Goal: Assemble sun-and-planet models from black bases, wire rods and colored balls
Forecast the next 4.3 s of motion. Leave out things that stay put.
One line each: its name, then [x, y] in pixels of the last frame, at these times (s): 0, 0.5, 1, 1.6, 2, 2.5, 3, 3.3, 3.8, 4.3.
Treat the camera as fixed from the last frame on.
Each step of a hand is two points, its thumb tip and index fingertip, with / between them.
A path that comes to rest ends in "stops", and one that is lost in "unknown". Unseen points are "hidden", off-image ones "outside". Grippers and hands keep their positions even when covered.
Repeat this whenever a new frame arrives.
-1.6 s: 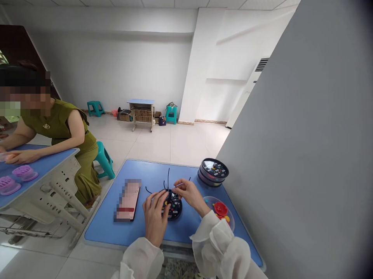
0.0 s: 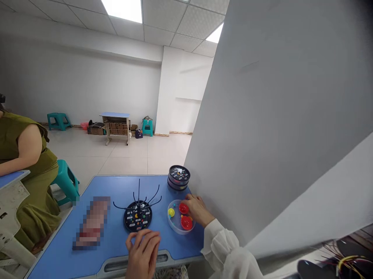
red plastic half sphere: [184, 208] [187, 207] [192, 208] [202, 228] [185, 250] [182, 256] [177, 264] [177, 264] [178, 265] [179, 266]
red plastic half sphere: [186, 223] [186, 223] [186, 223] [182, 223] [165, 251] [166, 256] [167, 262] [168, 264] [169, 266] [170, 267]
left hand: [155, 242]/[160, 237] [172, 226]/[181, 222] [179, 220]/[188, 219] [184, 229]/[187, 215] [168, 259]/[164, 233] [166, 266]/[167, 240] [167, 269]/[168, 244] [170, 272]/[171, 246] [171, 272]/[171, 247] [172, 276]/[172, 249]
right hand: [186, 208]/[181, 205] [187, 212]/[183, 204] [195, 212]/[185, 198] [206, 235]/[199, 218] [192, 260]/[185, 238] [190, 261]/[180, 240] [178, 276]/[176, 251] [178, 276]/[176, 251] [178, 276]/[176, 251] outside/[177, 254]

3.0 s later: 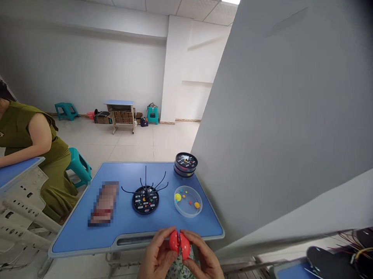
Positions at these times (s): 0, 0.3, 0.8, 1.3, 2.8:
left hand: [175, 250]/[175, 227] [178, 253]/[178, 229] [178, 253]/[179, 230] [180, 256]/[180, 232] [177, 254]/[181, 231]

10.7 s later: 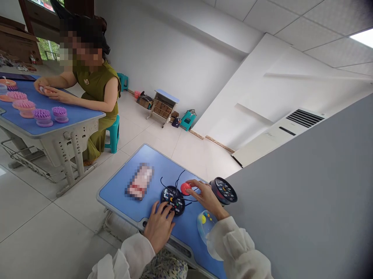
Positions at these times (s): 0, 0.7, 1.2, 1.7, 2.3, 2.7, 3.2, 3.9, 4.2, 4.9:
tiny pink-red ball: [214, 232] [214, 232] [214, 232] [214, 232] [206, 212] [199, 196] [194, 191] stops
left hand: [174, 219]/[176, 212] [173, 217]/[176, 212] [174, 220]/[176, 211] [170, 219]/[175, 210] [172, 217]/[178, 208] [180, 209]/[179, 213] [174, 208]/[177, 210] [173, 208]/[176, 209] [174, 208]/[177, 208] [188, 211]/[187, 206]
right hand: [186, 186]/[184, 183] [183, 194]/[183, 187] [211, 195]/[209, 185] [222, 220]/[215, 219] [222, 222]/[212, 218] [209, 196]/[200, 193] [200, 191]/[193, 189] stops

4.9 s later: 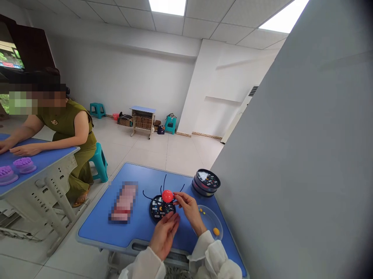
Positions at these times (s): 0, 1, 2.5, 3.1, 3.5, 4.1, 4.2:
tiny yellow ball: [201, 210] [201, 210] [201, 210] [198, 207] [171, 206] [162, 205] [163, 204]
left hand: [174, 215]/[172, 210] [174, 198]/[171, 199] [164, 205]/[163, 202] [163, 200]/[162, 199] [159, 201]/[161, 199] stops
right hand: [176, 193]/[172, 193] [171, 195]/[169, 194] [208, 210]/[201, 212] [199, 205]/[194, 205] [174, 204]/[169, 203] [164, 203]/[162, 200] [163, 204]/[162, 200]

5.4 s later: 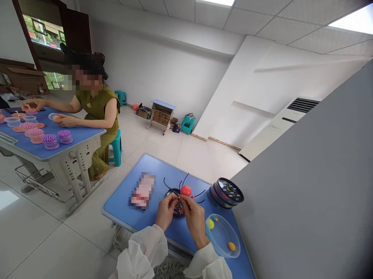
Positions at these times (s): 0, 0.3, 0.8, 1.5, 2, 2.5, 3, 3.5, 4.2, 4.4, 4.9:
tiny orange ball: [216, 219] [216, 219] [216, 219] [216, 216] [216, 213] [196, 201] [193, 200] [192, 199] stops
left hand: [179, 197]/[180, 199] [178, 197]/[180, 200] [178, 197]/[180, 200] [178, 199]/[176, 194] [192, 203]/[190, 197] [193, 200]/[194, 205] [193, 201]/[195, 205] [193, 200]/[195, 205] [191, 201]/[192, 202] [184, 207]/[184, 203] [172, 215]/[174, 209]
right hand: [182, 197]/[177, 195] [181, 198]/[175, 196] [180, 199]/[175, 199] [225, 218]/[218, 218] [223, 213]/[215, 210] [202, 200]/[197, 197] [198, 199]/[193, 196] [197, 199]/[192, 196] [202, 200]/[196, 194] [224, 209]/[217, 206] [213, 227]/[210, 227]

